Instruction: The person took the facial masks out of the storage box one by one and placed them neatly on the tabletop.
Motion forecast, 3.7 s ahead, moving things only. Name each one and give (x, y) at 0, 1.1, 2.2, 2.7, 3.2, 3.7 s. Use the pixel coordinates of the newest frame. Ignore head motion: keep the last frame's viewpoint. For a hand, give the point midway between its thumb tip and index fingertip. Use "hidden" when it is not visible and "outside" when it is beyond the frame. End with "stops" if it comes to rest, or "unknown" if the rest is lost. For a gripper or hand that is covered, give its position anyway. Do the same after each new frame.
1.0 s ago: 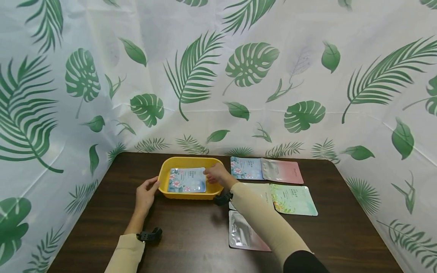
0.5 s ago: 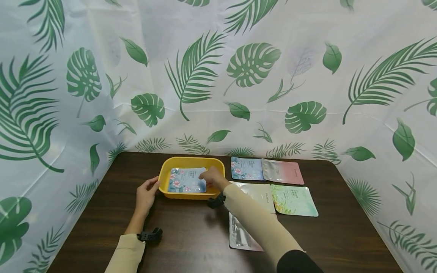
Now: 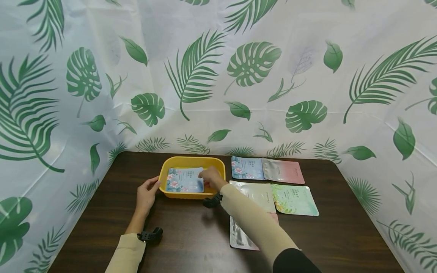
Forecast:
blue floral facial mask packet: (185, 180) (184, 179) (186, 177) (188, 173) (195, 170) (206, 169)
right hand: (208, 176) (208, 176) (207, 174) (210, 170) (219, 166) (230, 166)

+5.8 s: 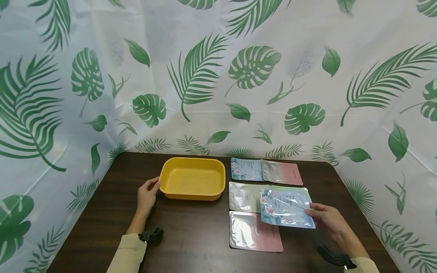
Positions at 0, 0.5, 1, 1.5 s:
blue floral facial mask packet: (286, 208) (296, 222) (306, 237) hidden

